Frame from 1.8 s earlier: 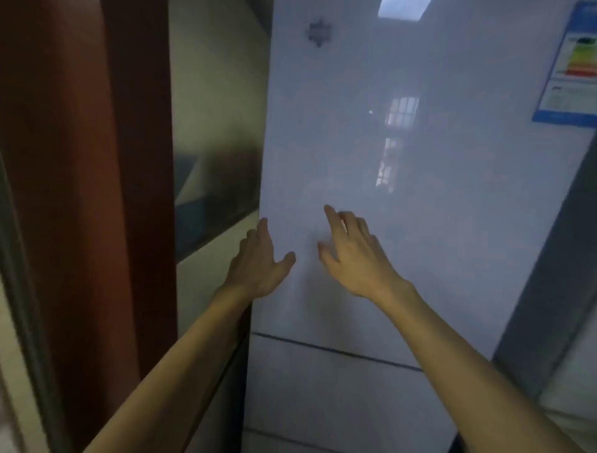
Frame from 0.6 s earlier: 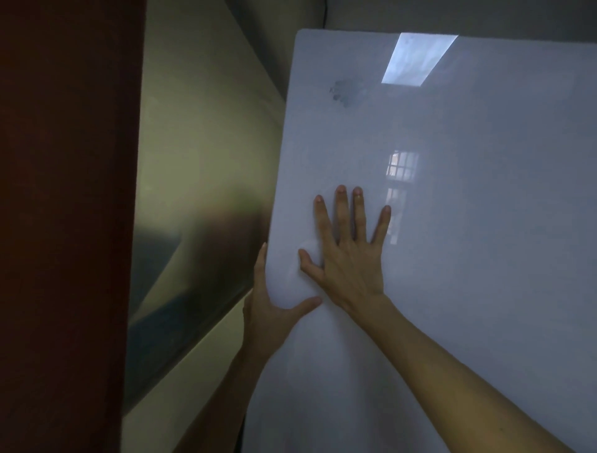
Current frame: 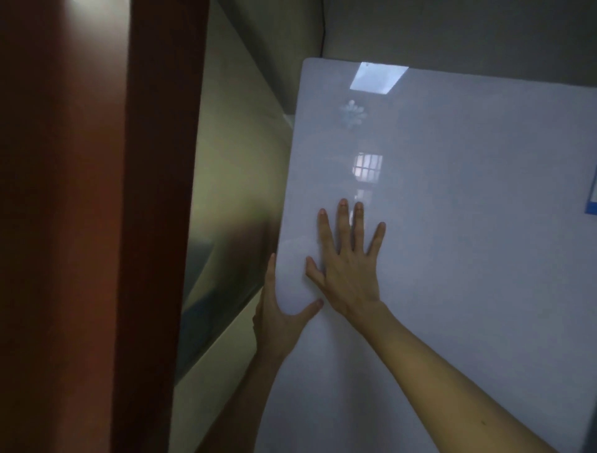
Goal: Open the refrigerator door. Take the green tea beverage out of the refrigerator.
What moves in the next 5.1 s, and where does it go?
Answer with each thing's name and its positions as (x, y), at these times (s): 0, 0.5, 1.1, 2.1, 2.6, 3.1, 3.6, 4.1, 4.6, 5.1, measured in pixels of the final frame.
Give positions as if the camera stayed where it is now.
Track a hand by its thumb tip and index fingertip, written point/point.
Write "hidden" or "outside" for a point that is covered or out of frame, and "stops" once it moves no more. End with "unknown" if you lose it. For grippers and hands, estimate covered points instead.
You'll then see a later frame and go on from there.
white upper refrigerator door: (438, 280) (461, 309) (558, 361) outside outside outside outside outside stops
left hand: (330, 297)/(274, 254) (339, 356)/(269, 293) outside unknown
right hand: (311, 256)/(330, 211) (312, 284)/(352, 222) outside unknown

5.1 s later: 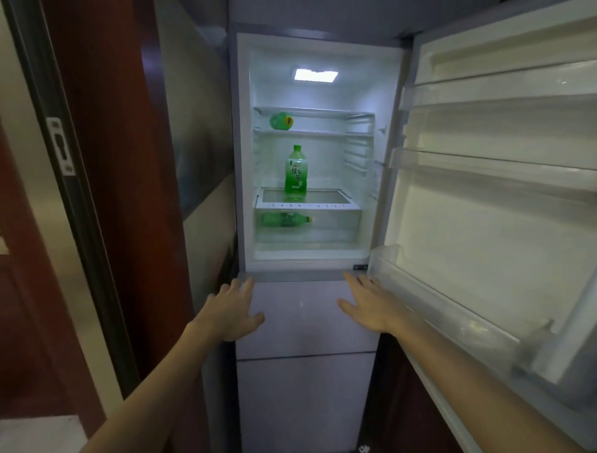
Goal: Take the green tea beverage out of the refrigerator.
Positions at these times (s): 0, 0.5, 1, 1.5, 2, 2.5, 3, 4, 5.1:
large green tea bottle: (297, 173) (297, 173) (297, 173) (297, 173) (297, 173) (296, 174) (298, 173) (302, 179) (308, 210)
green bottle cap: (298, 148) (298, 148) (298, 148) (298, 148) (298, 148) (297, 147) (299, 144) (301, 143) (310, 161)
left hand: (264, 311)/(251, 274) (279, 277)/(267, 253) (287, 230)/(274, 212) (292, 205)/(280, 187) (299, 188)/(284, 166) (301, 184)/(285, 162) (301, 188)/(286, 162) (306, 197)/(293, 178) (315, 236)/(295, 206)
right hand: (337, 297)/(345, 270) (333, 268)/(339, 246) (323, 220)/(327, 200) (311, 190)/(313, 169) (304, 175)/(308, 156) (294, 173)/(301, 152) (298, 170)/(304, 150) (300, 174)/(307, 152) (310, 205)/(318, 172)

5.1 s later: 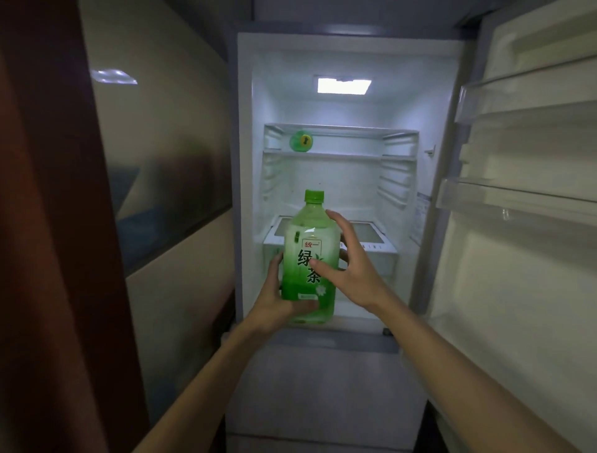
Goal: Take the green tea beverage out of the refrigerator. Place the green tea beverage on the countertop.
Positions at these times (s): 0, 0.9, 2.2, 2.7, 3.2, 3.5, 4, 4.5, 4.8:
large green tea bottle: (311, 263) outside hidden hidden hidden hidden hidden hidden hidden
green bottle cap: (314, 196) (322, 375) hidden hidden hidden hidden hidden hidden hidden
left hand: (317, 305)/(294, 255) outside/(273, 444) unknown
right hand: (309, 261)/(324, 213) outside/(355, 399) unknown

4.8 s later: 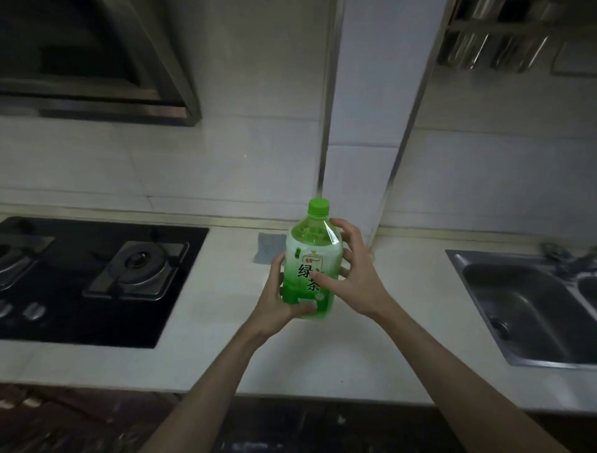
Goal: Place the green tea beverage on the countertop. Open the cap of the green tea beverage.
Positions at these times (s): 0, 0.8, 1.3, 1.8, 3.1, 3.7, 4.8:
large green tea bottle: (312, 266) (269, 330) (262, 331) (260, 331) (258, 321) (265, 316) (262, 316)
green bottle cap: (319, 207) (277, 298) (269, 310) (264, 316) (257, 310) (266, 301) hidden
red and white paper cup: (283, 294) (283, 294) (283, 294) (283, 294) (316, 301) (330, 311) (317, 288)
left hand: (315, 309)/(297, 257) (272, 364)/(259, 318) (267, 361)/(254, 319) (258, 357)/(249, 316) (261, 344)/(252, 305) (265, 339)/(259, 300) (269, 330)/(262, 294)
right hand: (311, 273)/(328, 224) (268, 340)/(280, 297) (261, 342)/(272, 303) (260, 344)/(270, 306) (302, 311)/(325, 274) (316, 326)/(343, 287) (251, 286)/(268, 288)

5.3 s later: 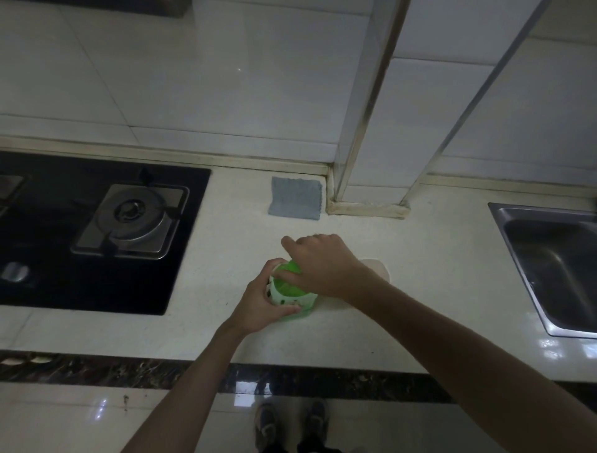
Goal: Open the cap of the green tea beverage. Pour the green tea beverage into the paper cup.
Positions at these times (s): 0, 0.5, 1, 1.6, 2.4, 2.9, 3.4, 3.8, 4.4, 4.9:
large green tea bottle: (292, 290) (292, 292) (293, 290) (294, 288) (294, 288) (294, 288) (301, 283) (307, 212) (307, 24) (310, 14)
green bottle cap: (293, 267) (294, 267) (295, 267) (332, 254) (381, 312) stops
red and white paper cup: (375, 274) (375, 274) (375, 274) (375, 274) (375, 274) (375, 274) (378, 280) (438, 203) (540, 90) (537, 93)
left hand: (300, 308)/(290, 266) (300, 308)/(290, 269) (300, 308)/(290, 267) (301, 310)/(291, 267) (300, 310)/(290, 268) (303, 309)/(290, 265) (311, 307)/(294, 265) (322, 230)/(314, 173) (341, 68)/outside (344, 55)/outside
right hand: (275, 264)/(287, 246) (301, 283)/(282, 274) (279, 262)/(296, 245) (333, 262)/(331, 255) (377, 317)/(389, 295) (360, 318)/(385, 285) (356, 296)/(380, 270) (394, 216)/(418, 169) (443, 127)/(466, 61) (445, 124)/(467, 64)

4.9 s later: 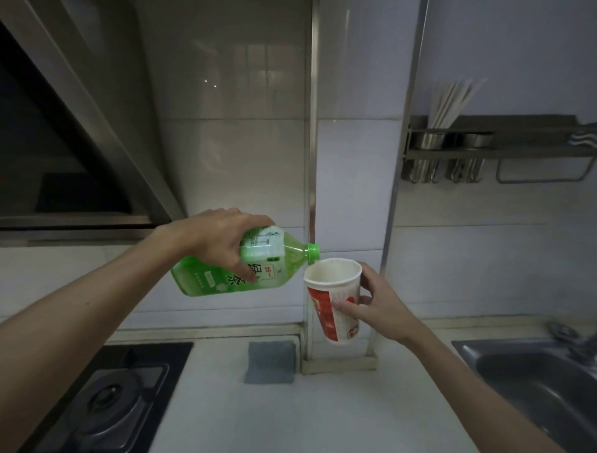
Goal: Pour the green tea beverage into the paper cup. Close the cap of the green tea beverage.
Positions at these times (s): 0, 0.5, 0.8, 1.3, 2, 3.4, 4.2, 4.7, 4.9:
large green tea bottle: (241, 262) (238, 255) (239, 249) (241, 247) (236, 256) (259, 410) (261, 436) (260, 441) (260, 442)
red and white paper cup: (334, 299) (329, 292) (328, 287) (328, 291) (347, 289) (348, 376) (344, 389) stops
left hand: (259, 278)/(277, 234) (255, 271)/(275, 228) (255, 266)/(276, 223) (254, 262)/(279, 220) (252, 270)/(257, 229) (264, 433)/(249, 390) outside/(253, 416) outside/(254, 416) outside/(254, 418)
right hand: (332, 302)/(336, 268) (326, 296)/(332, 261) (324, 291)/(331, 259) (326, 295)/(332, 262) (344, 288)/(353, 262) (343, 391)/(358, 361) (335, 402)/(355, 375) outside/(371, 437) outside

